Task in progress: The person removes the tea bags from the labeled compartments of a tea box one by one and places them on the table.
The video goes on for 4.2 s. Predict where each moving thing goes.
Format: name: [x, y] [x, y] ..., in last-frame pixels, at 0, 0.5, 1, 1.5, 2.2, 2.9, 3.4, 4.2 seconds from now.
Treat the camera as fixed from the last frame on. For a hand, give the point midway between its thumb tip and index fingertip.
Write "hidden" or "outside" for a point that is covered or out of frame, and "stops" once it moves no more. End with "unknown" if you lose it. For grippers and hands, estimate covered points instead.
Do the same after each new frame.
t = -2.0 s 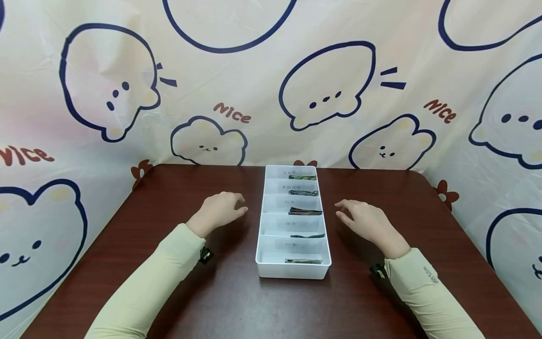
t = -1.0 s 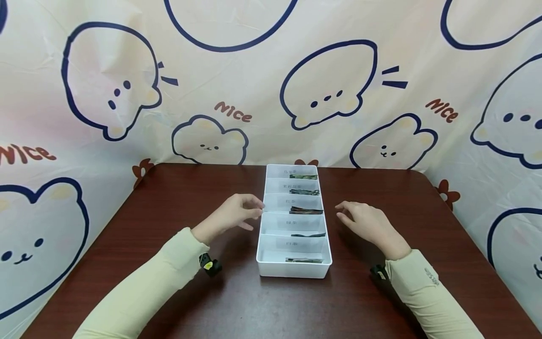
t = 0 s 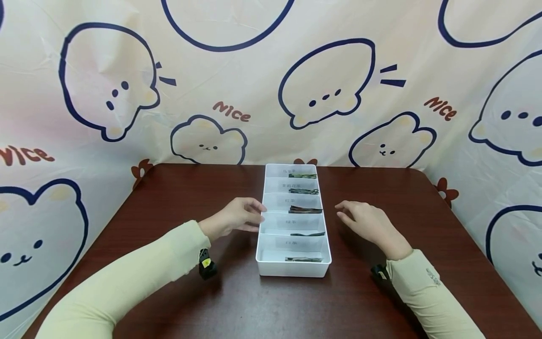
white-label tea bag: [303, 259] [303, 259] [303, 259] [303, 259] [303, 259] [310, 247] [347, 180] [341, 178]
right hand: [331, 211] [327, 209] [315, 236] [310, 256] [310, 260] [318, 236] [351, 161] [343, 165]

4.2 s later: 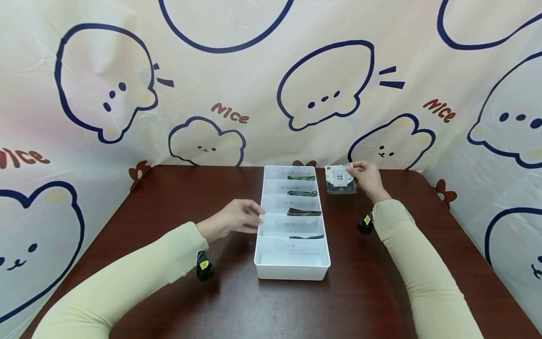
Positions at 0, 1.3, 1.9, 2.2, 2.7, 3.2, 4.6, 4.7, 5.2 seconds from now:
white-label tea bag: [340, 180] [332, 196] stops
right hand: [342, 166] [333, 186] [333, 189] [333, 189] [334, 187] [335, 164] [313, 233] [313, 234] [312, 238]

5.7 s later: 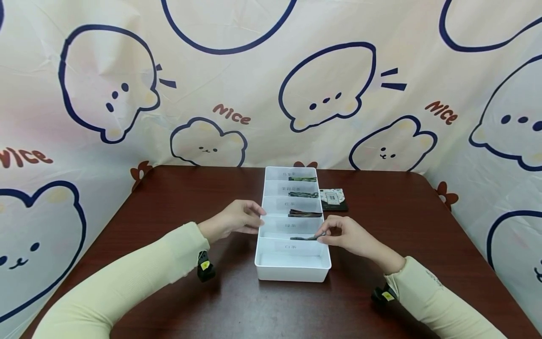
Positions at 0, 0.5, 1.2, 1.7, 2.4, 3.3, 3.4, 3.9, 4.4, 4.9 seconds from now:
green-label tea bag: [307, 237] [315, 215] [357, 164] [363, 183] [363, 198] stops
right hand: [312, 238] [322, 202] [361, 149] [365, 169] [362, 185] [361, 189] [361, 189] [362, 188] [360, 163] [342, 166]

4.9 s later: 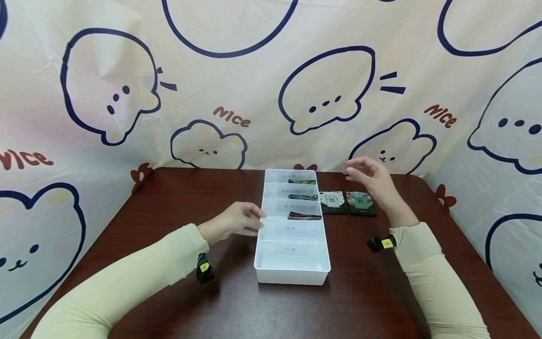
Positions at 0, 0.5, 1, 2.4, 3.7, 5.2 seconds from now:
red-label tea bag: [304, 218] [304, 218] [304, 218] [303, 217] [354, 176] [392, 204]
right hand: [341, 168] [313, 205] [309, 214] [309, 214] [362, 159] [395, 190]

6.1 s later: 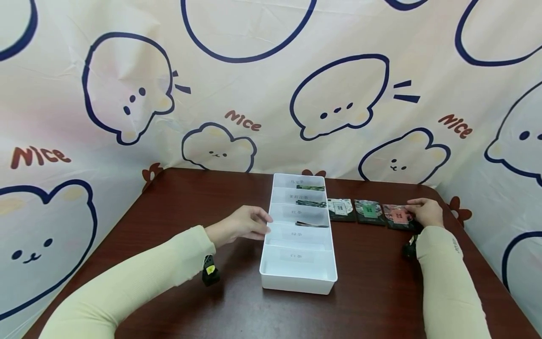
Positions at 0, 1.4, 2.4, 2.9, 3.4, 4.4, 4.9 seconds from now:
right hand: [402, 205] [401, 192] [341, 186] [321, 210] [317, 220] [316, 227] [317, 223]

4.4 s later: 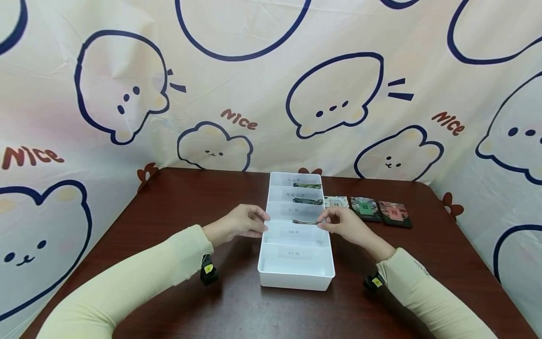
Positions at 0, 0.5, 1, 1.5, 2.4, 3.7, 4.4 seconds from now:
red-label tea bag: [307, 222] [308, 221] [313, 211] [341, 200] [353, 216] [342, 234] [342, 235]
right hand: [313, 225] [314, 221] [325, 201] [346, 183] [355, 198] [341, 219] [342, 220]

